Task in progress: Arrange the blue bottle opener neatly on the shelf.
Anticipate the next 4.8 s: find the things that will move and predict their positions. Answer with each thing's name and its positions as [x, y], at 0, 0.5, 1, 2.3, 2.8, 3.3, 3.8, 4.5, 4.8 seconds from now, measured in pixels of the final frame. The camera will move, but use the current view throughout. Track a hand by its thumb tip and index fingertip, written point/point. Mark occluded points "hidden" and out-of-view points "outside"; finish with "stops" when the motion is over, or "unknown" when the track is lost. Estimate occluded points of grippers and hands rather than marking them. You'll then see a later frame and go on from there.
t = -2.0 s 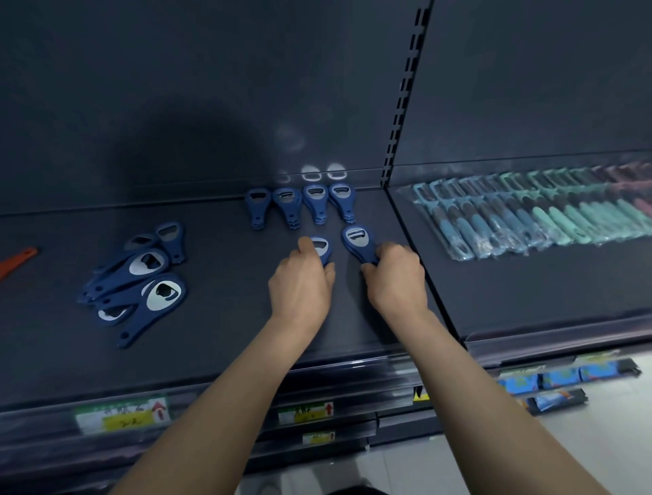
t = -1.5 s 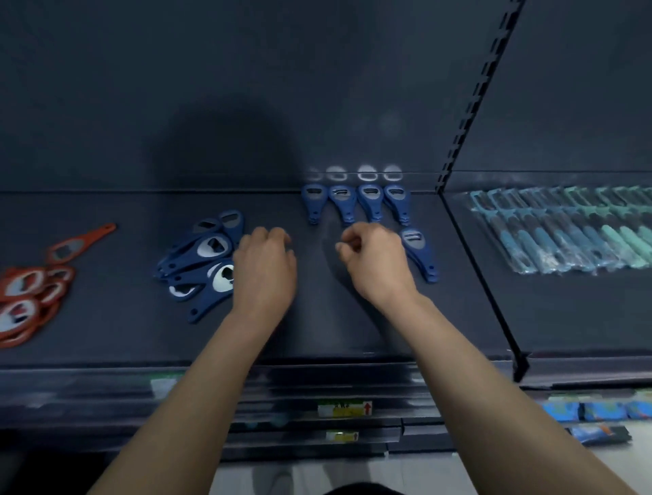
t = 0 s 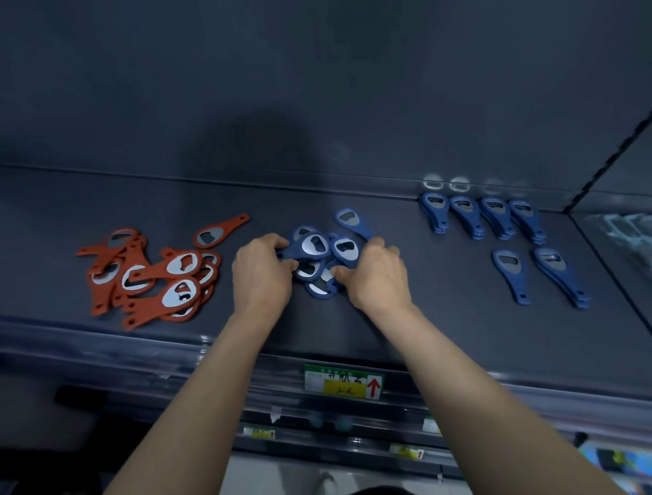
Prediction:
bunch of blue bottle openers: [305, 248] [317, 254] [369, 241] [473, 275] [483, 270] stops
bunch of blue bottle openers: [346, 252] [365, 258] [414, 262] [526, 265] [521, 268] stops
blue bottle opener: [354, 223] [354, 223] [354, 223] [354, 223] [354, 223] [354, 223] [358, 225] [360, 242] [349, 261]
blue bottle opener: hidden hidden hidden [313, 266] [313, 266] [313, 266] [324, 258] [309, 262] [299, 266]
left hand: [292, 258]/[285, 242] [300, 260]/[291, 241] [354, 247]/[341, 228] [473, 291]/[445, 272] [465, 300]/[461, 253] [458, 284]/[462, 236] [313, 262]/[310, 248] [295, 277]/[294, 276] [288, 282]/[281, 265]
right hand: [336, 268]/[366, 251] [394, 277]/[396, 278] [440, 286]/[452, 290] [516, 281]/[550, 299] [479, 276]/[492, 279] [495, 274]/[498, 272] [377, 245]/[384, 230] [383, 259]/[391, 256] [372, 265]/[368, 262]

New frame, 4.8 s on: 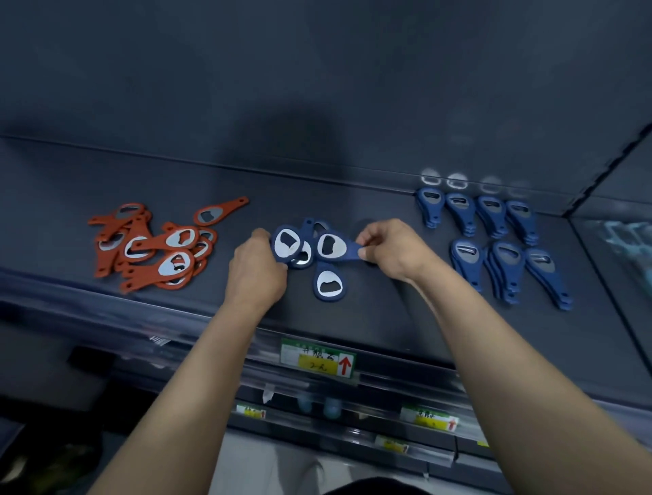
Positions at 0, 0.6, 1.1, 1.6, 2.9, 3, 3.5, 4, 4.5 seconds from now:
blue bottle opener: [339, 248] [328, 275] [363, 254] [387, 252] [428, 249] [428, 248] [432, 256] stops
blue bottle opener: [285, 246] [278, 250] [312, 252] [343, 245] [352, 235] [359, 235] [354, 223] [321, 224] [447, 223]
blue bottle opener: [328, 280] [328, 280] [360, 257] [383, 253] [427, 251] [426, 250] [431, 254] [431, 254] hidden
blue bottle opener: [303, 250] [303, 250] [316, 257] [344, 252] [351, 239] [358, 239] [363, 243] [357, 240] [517, 249]
left hand: [276, 262]/[271, 245] [256, 269]/[261, 239] [285, 251]/[320, 220] [330, 247]/[330, 230] [343, 245]/[330, 236] [348, 247]/[337, 238] [345, 236]/[336, 229] [312, 234]/[299, 221] [432, 232]/[421, 224]
right hand: [358, 252]/[354, 249] [344, 285]/[313, 263] [375, 261]/[390, 259] [390, 253]/[397, 240] [436, 269]/[442, 261] [441, 273]/[444, 261] [374, 244]/[386, 247] [374, 252]/[377, 244] [520, 270]/[527, 277]

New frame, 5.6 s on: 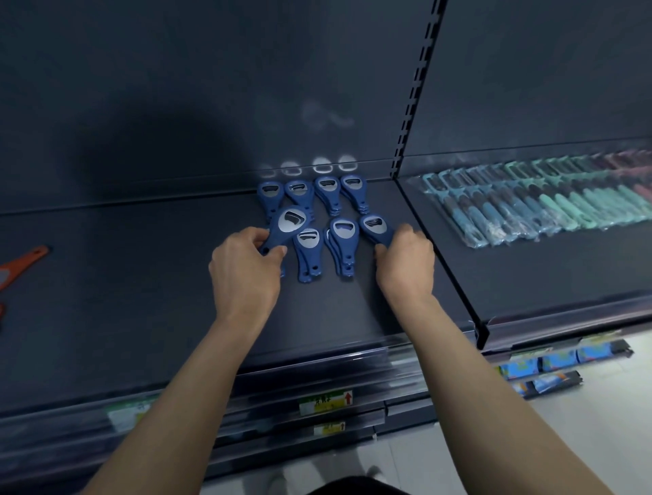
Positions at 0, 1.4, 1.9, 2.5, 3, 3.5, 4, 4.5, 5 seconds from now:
bunch of blue bottle openers: [309, 251] [309, 251] [307, 248] [307, 241] [306, 239] [307, 237] [309, 234] [311, 234] [313, 231]
blue bottle opener: [285, 228] [267, 236] [271, 245] stops
left hand: [280, 239]/[263, 225] [255, 246]/[242, 243] [289, 256]/[255, 250] [280, 266]/[265, 248] [279, 266]/[272, 245] [279, 260]/[269, 238] [324, 266]/[326, 244] [318, 263]/[317, 249] [318, 248]/[321, 227]
right hand: [387, 242]/[397, 239] [321, 232]/[324, 240] [308, 238]/[324, 237] [315, 262]/[324, 241] [325, 260]/[327, 245] [314, 249]/[329, 241] [340, 262]/[360, 256] [349, 259]/[357, 249] [336, 257]/[355, 242]

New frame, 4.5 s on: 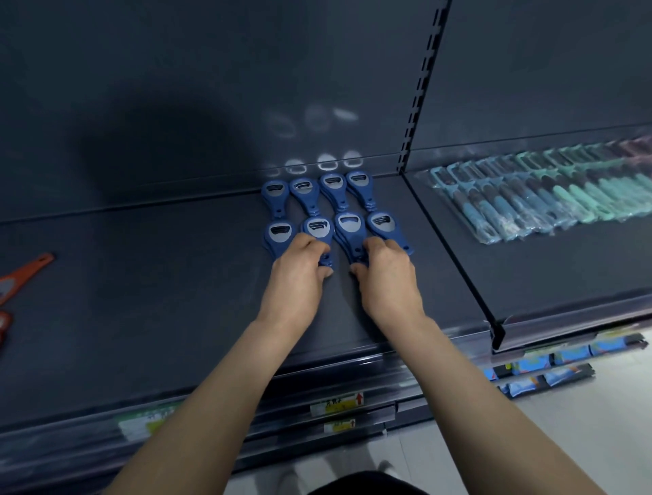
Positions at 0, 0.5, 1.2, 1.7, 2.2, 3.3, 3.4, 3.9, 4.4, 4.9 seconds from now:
left hand: [326, 264]/[325, 249] [326, 248]/[329, 227] [364, 255]/[370, 234] [367, 256]/[369, 240] [368, 254]/[364, 237] [369, 255]/[356, 221] [370, 254]/[356, 222] [367, 258]/[362, 235] [366, 257]/[364, 235] [353, 215]/[360, 201]
right hand: [358, 259]/[366, 248] [345, 257]/[364, 241] [397, 245]/[414, 234] [391, 251]/[400, 238] [389, 249]/[398, 225] [383, 245]/[393, 219] [382, 244]/[392, 218] [383, 248]/[396, 214] [389, 251]/[396, 228] [419, 220]/[411, 202]

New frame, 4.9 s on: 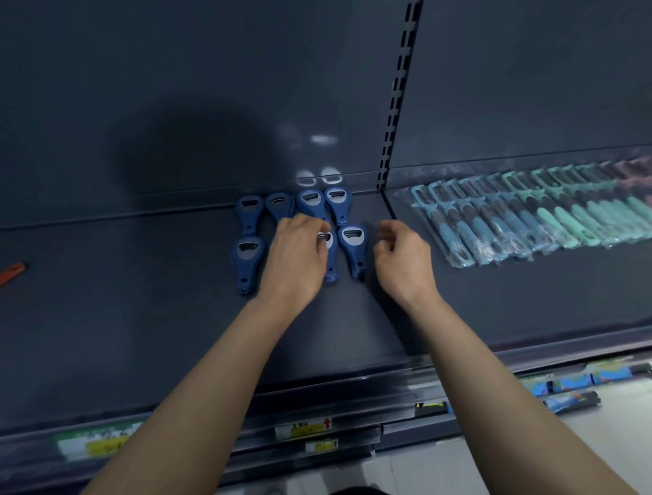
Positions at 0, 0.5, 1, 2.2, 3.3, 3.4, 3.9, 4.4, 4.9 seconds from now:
bunch of blue bottle openers: [283, 252] [283, 252] [283, 252] [283, 252] [275, 251] [276, 251] [274, 251] [269, 253] [268, 254]
bunch of blue bottle openers: [329, 253] [329, 253] [329, 253] [321, 246] [313, 247] stops
left hand: [317, 234]/[326, 220] [306, 214]/[331, 203] [313, 217]/[326, 219] [282, 262]/[293, 256] [272, 273]/[277, 239] [273, 268]/[280, 230] [247, 245]/[267, 226] [228, 262]/[238, 237] [238, 282]/[245, 257]
right hand: [387, 240]/[381, 221] [379, 212]/[369, 208] [364, 203]/[356, 203] [329, 269]/[333, 254] [280, 266]/[298, 264] [277, 270]/[297, 265] [294, 270]/[293, 259] [278, 266]/[292, 256] [241, 272]/[252, 268]

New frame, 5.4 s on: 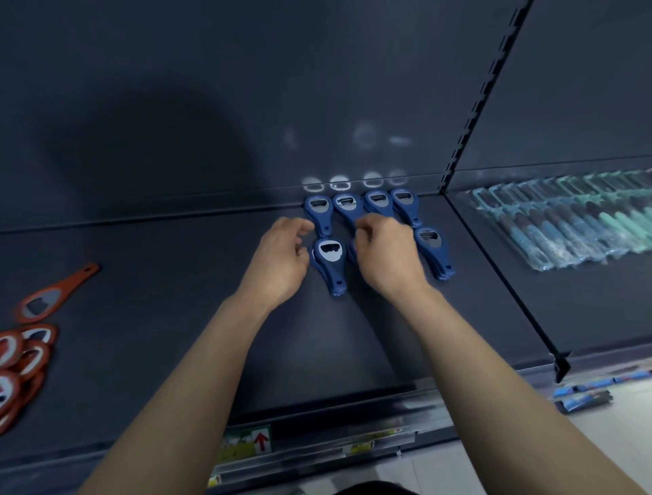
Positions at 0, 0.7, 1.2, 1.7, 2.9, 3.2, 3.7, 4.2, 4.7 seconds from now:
blue bottle opener: [330, 263] [330, 263] [330, 263] [328, 255] stops
left hand: [298, 244]/[313, 222] [302, 233]/[314, 218] [300, 258]/[308, 227] [306, 260]/[315, 233] [369, 278]/[389, 256] [366, 280]/[401, 270] [371, 283]/[398, 269] [398, 251]/[407, 230] [399, 252]/[408, 232]
right hand: [369, 226]/[361, 230] [381, 227]/[370, 224] [354, 229]/[354, 233] [342, 268]/[342, 255] [418, 273]/[426, 263] [410, 278]/[422, 264] [411, 274]/[420, 260] [437, 265]/[454, 255] [437, 262]/[450, 252]

